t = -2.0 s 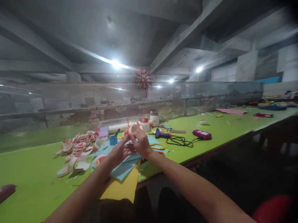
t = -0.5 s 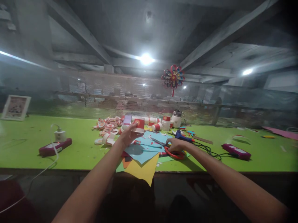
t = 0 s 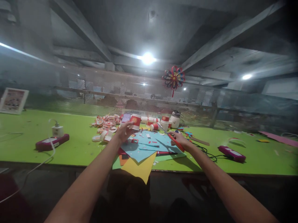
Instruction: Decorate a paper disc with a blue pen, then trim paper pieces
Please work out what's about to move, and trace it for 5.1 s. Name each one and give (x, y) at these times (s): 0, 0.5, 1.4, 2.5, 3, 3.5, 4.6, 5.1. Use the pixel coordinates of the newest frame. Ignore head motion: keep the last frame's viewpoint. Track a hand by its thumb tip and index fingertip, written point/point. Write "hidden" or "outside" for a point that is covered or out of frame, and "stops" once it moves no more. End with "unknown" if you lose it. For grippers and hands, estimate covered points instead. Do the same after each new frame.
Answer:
red and white paper cup: (135, 122) (136, 121) (136, 121) (137, 126) (138, 124) (126, 115) (133, 118) (134, 118)
scissors with red and yellow handles: (170, 137) (167, 135) (159, 140) (158, 143) (158, 140) (153, 144) (147, 140) (147, 140)
left hand: (133, 120)/(135, 120) (134, 120)/(135, 119) (132, 120)/(132, 117) (133, 121)/(136, 121) (137, 126)/(140, 123) (125, 118)/(129, 116) (133, 122)/(139, 123) (134, 122)/(141, 123)
right hand: (167, 140)/(166, 137) (160, 134)/(161, 130) (156, 140)/(156, 135) (155, 143)/(156, 138) (157, 142)/(156, 136) (152, 149)/(152, 149) (140, 134)/(142, 143) (142, 134)/(144, 143)

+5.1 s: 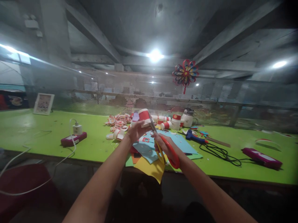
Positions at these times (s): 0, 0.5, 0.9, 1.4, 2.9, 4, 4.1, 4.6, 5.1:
red and white paper cup: (145, 117) (145, 118) (145, 117) (145, 117) (146, 121) (148, 124) stops
scissors with red and yellow handles: (160, 139) (159, 139) (159, 140) (160, 139) (163, 142) (165, 146) (165, 146) (166, 147) (171, 148)
left hand: (145, 121)/(152, 122) (146, 121)/(152, 122) (146, 121)/(151, 121) (145, 121)/(151, 122) (145, 118)/(151, 119) (148, 123)/(152, 121) (148, 123)/(152, 121) (148, 123)/(152, 121) (149, 127)/(151, 121)
right hand: (154, 133)/(156, 142) (155, 133)/(154, 143) (154, 133)/(155, 144) (155, 134)/(154, 144) (154, 138)/(162, 148) (157, 146)/(158, 150) (158, 146)/(158, 150) (159, 145)/(165, 154) (165, 150)/(167, 153)

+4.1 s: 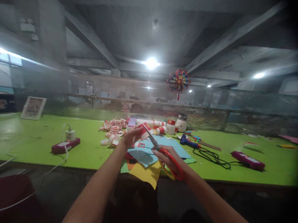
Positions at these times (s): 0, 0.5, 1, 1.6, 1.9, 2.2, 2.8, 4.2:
red and white paper cup: (143, 129) (144, 129) (145, 130) (146, 128) (147, 129) (148, 128) (148, 127) (156, 130)
scissors with red and yellow handles: (160, 151) (161, 152) (166, 153) (169, 160) (164, 156) (165, 154) (165, 153) (176, 155)
left hand: (143, 128)/(147, 126) (144, 128)/(148, 127) (145, 132)/(147, 127) (147, 132)/(145, 124) (150, 134)/(146, 124) (150, 132)/(147, 125) (149, 131)/(146, 124) (151, 131)/(155, 126)
right hand: (153, 151)/(153, 155) (154, 150)/(160, 159) (160, 155)/(162, 158) (164, 162)/(167, 172) (158, 155)/(163, 167) (157, 156)/(163, 161) (162, 154)/(160, 154) (176, 152)/(169, 146)

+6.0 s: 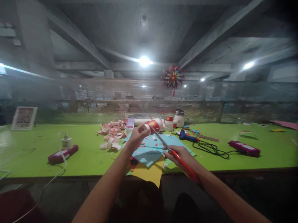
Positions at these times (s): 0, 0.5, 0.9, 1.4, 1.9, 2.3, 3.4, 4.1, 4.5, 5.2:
left hand: (150, 130)/(150, 121) (150, 130)/(149, 121) (151, 131)/(150, 121) (151, 132)/(150, 122) (152, 133)/(152, 123) (152, 131)/(155, 129) (154, 134)/(155, 129) (150, 129)/(153, 128) (151, 129)/(153, 128) (153, 133)/(154, 130)

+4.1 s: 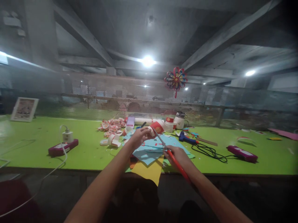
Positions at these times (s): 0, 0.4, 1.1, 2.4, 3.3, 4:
left hand: (151, 128)/(154, 127) (152, 129)/(154, 128) (155, 132)/(156, 129) (151, 128)/(153, 127) (152, 130)/(153, 127) (156, 133)/(153, 127)

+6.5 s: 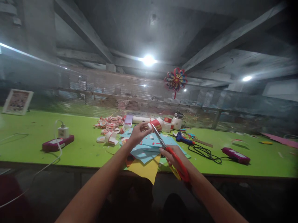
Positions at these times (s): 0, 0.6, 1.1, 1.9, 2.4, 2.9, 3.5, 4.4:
left hand: (153, 131)/(150, 124) (152, 129)/(152, 125) (153, 131)/(152, 125) (151, 128)/(151, 124) (151, 129)/(151, 124) (148, 126)/(149, 125) (152, 130)/(149, 126) (153, 131)/(150, 125)
right hand: (160, 149)/(165, 157) (162, 152)/(161, 156) (161, 151)/(161, 155) (160, 150)/(159, 153) (160, 151)/(161, 157) (159, 151)/(162, 157) (159, 151)/(162, 158) (159, 150)/(164, 157)

